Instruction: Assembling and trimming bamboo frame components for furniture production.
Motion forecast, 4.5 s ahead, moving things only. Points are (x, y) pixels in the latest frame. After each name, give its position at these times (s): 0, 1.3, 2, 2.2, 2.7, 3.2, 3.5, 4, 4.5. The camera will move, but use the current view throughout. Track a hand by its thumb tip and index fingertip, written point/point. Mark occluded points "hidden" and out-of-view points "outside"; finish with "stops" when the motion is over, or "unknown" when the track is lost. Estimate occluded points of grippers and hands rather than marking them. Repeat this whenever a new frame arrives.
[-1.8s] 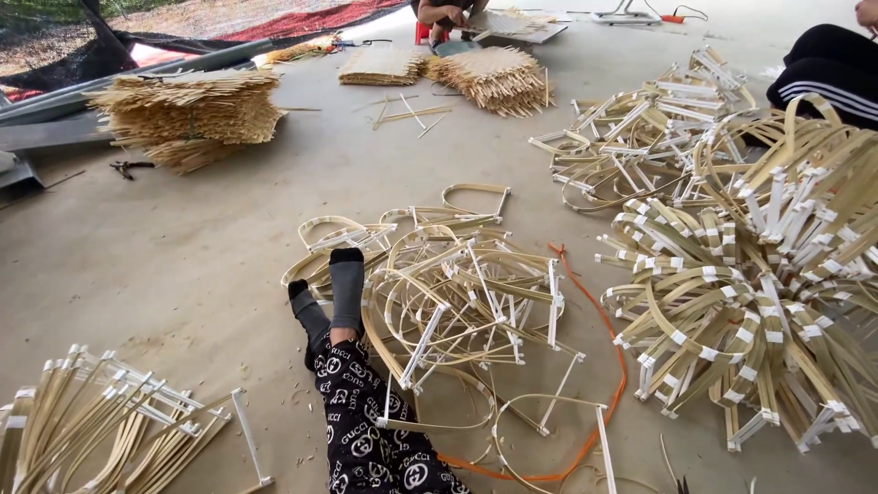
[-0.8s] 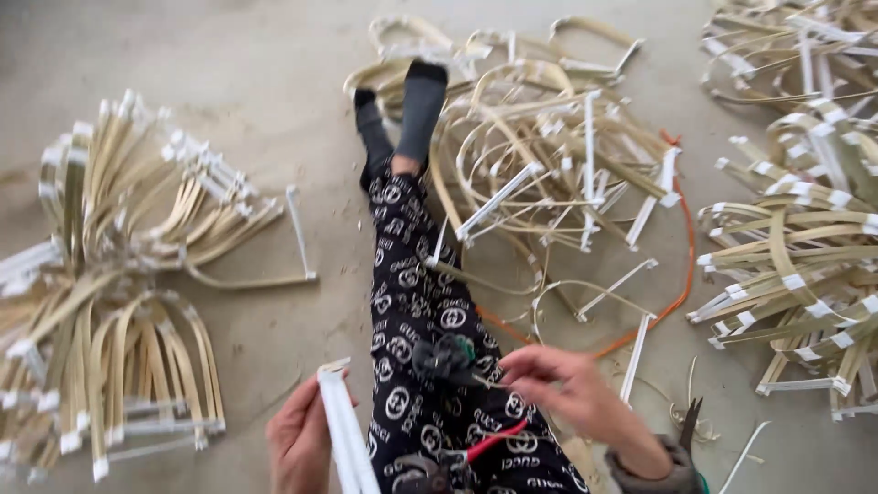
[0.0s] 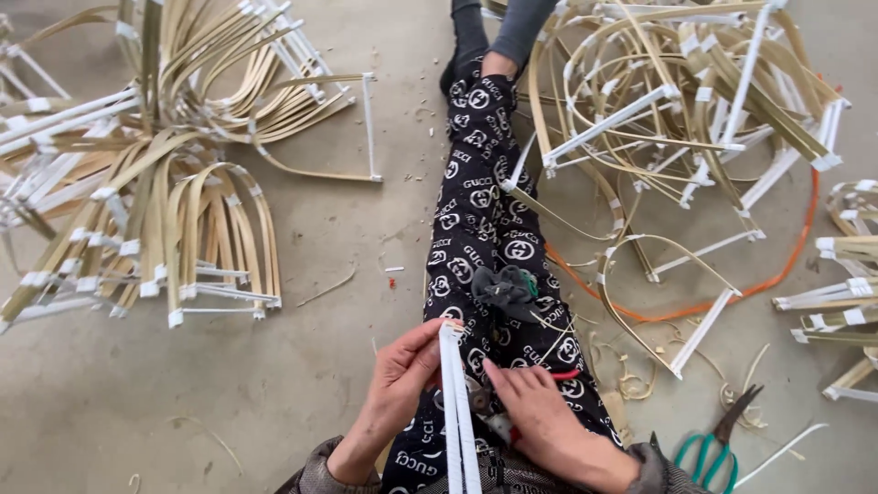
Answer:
U-shaped bamboo frame with white crossbar: (458, 409) (430, 423) (482, 436) (476, 434) (480, 449) (453, 436) (354, 376) (432, 275) hidden
red-handled pruning shears: (505, 401) (498, 358) (522, 380) (519, 379) (524, 393) (509, 368) (480, 386) (456, 407) (456, 407)
left hand: (439, 343)/(456, 326) (465, 370)/(474, 339) (475, 375)/(494, 365) (471, 378)/(490, 367) (477, 392)/(498, 381) (462, 374)/(482, 361) (367, 289)/(383, 282) (325, 292)/(320, 267) (238, 273)/(225, 277)
right hand: (514, 426)/(490, 358) (477, 375)/(467, 325) (549, 389)/(529, 326) (543, 404)/(522, 333) (531, 414)/(512, 353) (512, 375)/(509, 351) (483, 422)/(477, 349) (534, 328)/(522, 300) (592, 285)/(584, 249)

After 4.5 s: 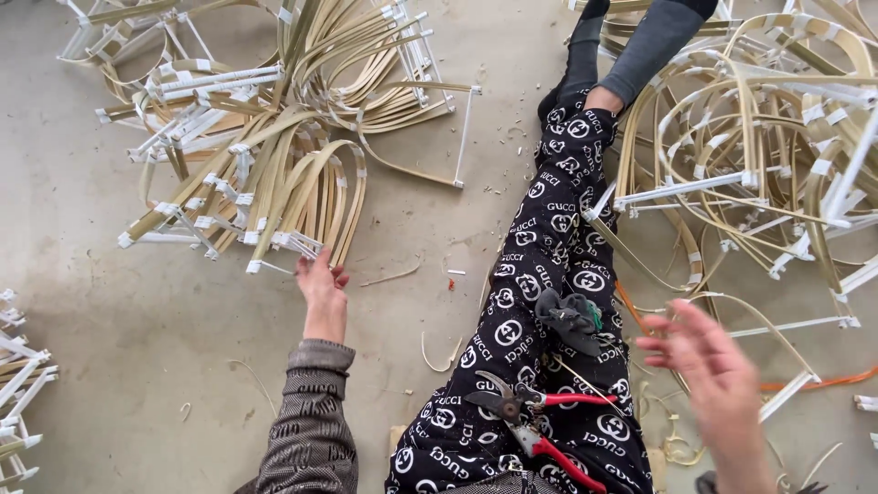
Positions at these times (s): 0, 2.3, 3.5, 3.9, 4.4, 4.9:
U-shaped bamboo frame with white double crossbar: hidden hidden (554, 452) (548, 455) (498, 352) (538, 424)
red-handled pruning shears: (528, 419) (639, 410) (592, 410) (580, 414) (634, 363) (589, 363)
right hand: (684, 340)/(679, 302) (616, 416)/(624, 384) (612, 440)/(601, 364) (586, 430)/(588, 385) (616, 382)/(602, 350) (563, 386)/(556, 358)

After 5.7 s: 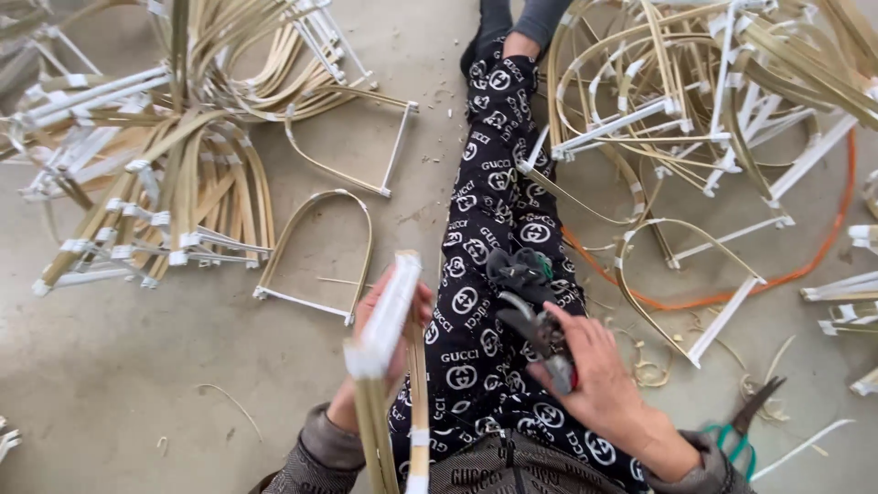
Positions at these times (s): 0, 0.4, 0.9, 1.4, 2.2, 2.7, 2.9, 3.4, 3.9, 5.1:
U-shaped bamboo frame with white double crossbar: (390, 370) (449, 329) (489, 301) (513, 312) (466, 298) (432, 277) (426, 289) (463, 305) (465, 311) (464, 322)
red-handled pruning shears: (546, 343) (528, 369) (521, 386) stops
dark grey and green cloth: (520, 273) (520, 273) (520, 273) (520, 273) (520, 273) (520, 273) (505, 275) (529, 273) (495, 281) (479, 356)
left hand: (408, 289)/(424, 276) (376, 264)/(386, 238) (409, 313)/(389, 249) (488, 357)/(460, 261) (500, 356)/(506, 335) (446, 349)/(451, 331) (458, 364)/(463, 339) (444, 386)/(454, 388) (448, 392)/(466, 381) (448, 398)/(465, 390)
right hand: (535, 382)/(542, 311) (524, 399)/(514, 346) (577, 346)/(561, 304) (562, 353)/(543, 314) (661, 364)/(664, 337) (574, 317)/(578, 295) (517, 296)/(522, 271) (515, 282)/(516, 258) (482, 285)/(478, 266) (480, 350)/(464, 329)

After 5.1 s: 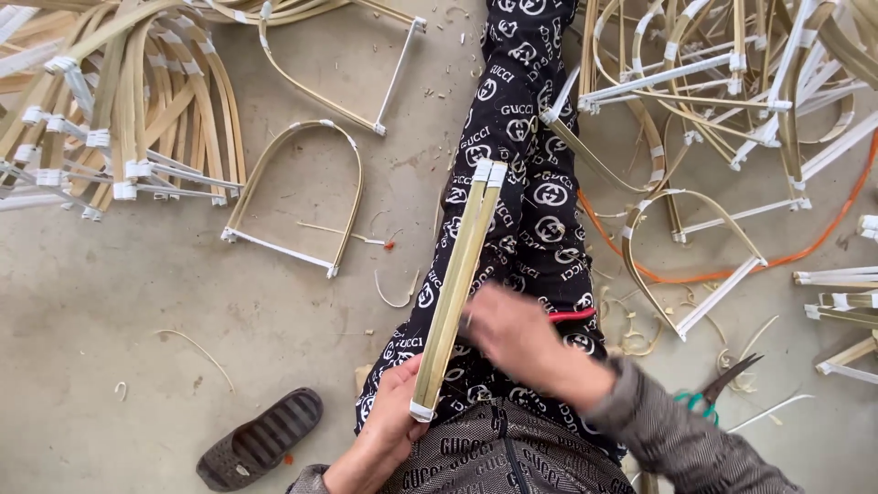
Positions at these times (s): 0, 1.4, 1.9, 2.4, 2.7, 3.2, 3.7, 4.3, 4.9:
U-shaped bamboo frame with white double crossbar: (458, 288) (469, 302) (442, 293) (463, 304) (458, 299) (451, 297) (454, 300) (450, 305) (458, 304)
dark grey and green cloth: (468, 321) hidden (480, 334) (498, 240) (491, 244) (480, 251) (472, 298) (460, 361) (464, 359)
right hand: (475, 323)/(461, 299) (463, 373)/(449, 357) (473, 364)/(462, 350) (478, 269)/(485, 252) (475, 290)/(473, 273) (483, 267)/(480, 246) (479, 278)/(475, 259) (465, 349)/(460, 334) (461, 355)/(451, 334)

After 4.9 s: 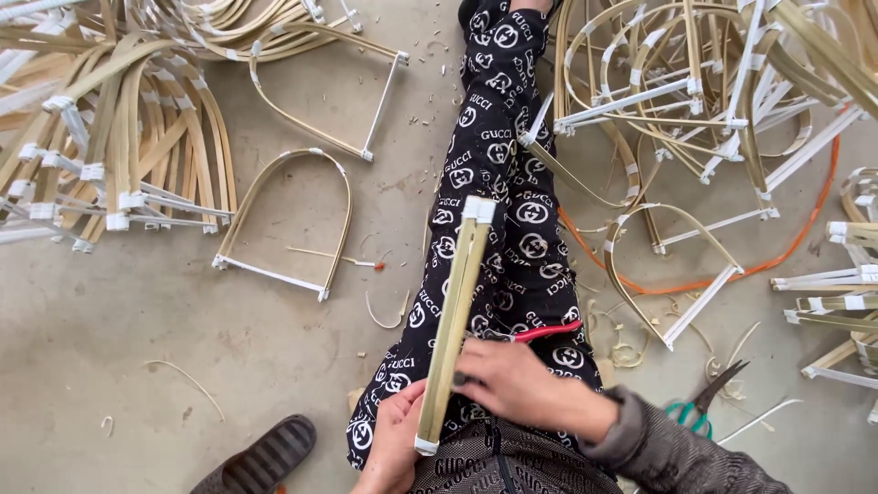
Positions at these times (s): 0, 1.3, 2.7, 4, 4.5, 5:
U-shaped bamboo frame with white double crossbar: (454, 324) (457, 323) (491, 231) (594, 367) (596, 369) (619, 378)
dark grey and green cloth: (461, 377) (461, 400) (489, 343) (506, 293) (510, 299) (524, 307)
left hand: (431, 387)/(448, 380) (426, 382)/(445, 375) (426, 334)/(417, 314) (480, 322)/(492, 290) (479, 332)/(492, 305) (487, 349)/(495, 312)
right hand: (457, 372)/(448, 351) (451, 407)/(440, 383) (482, 333)/(472, 308) (490, 285)/(491, 280) (492, 298)/(501, 288) (510, 293)/(516, 285)

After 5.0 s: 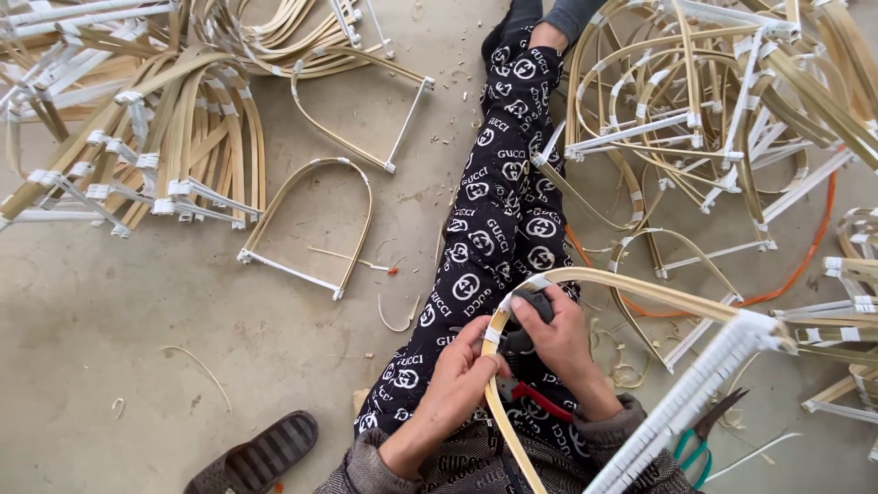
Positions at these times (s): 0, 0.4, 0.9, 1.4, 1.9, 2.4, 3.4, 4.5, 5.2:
U-shaped bamboo frame with white double crossbar: (617, 384) (616, 355) (617, 348) (616, 348) (610, 335) (634, 314) (633, 335) (604, 386) (587, 343)
dark grey and green cloth: (528, 316) (518, 329) (520, 327) (515, 334) (536, 324) (565, 296) (578, 298) (551, 307) (515, 340)
left hand: (492, 353)/(501, 318) (496, 339)/(506, 309) (498, 338)/(509, 321) (496, 341)/(513, 325) (498, 356)/(514, 328) (513, 365)/(530, 338) (517, 385)/(537, 355) (516, 367)/(522, 332) (479, 337)/(496, 309)
right hand: (515, 301)/(521, 294) (500, 315)/(500, 310) (501, 315)/(502, 312) (501, 322)/(503, 303) (528, 309)/(534, 290) (542, 291)/(550, 290) (571, 281)/(564, 280) (565, 289)/(550, 278) (513, 345)/(501, 315)

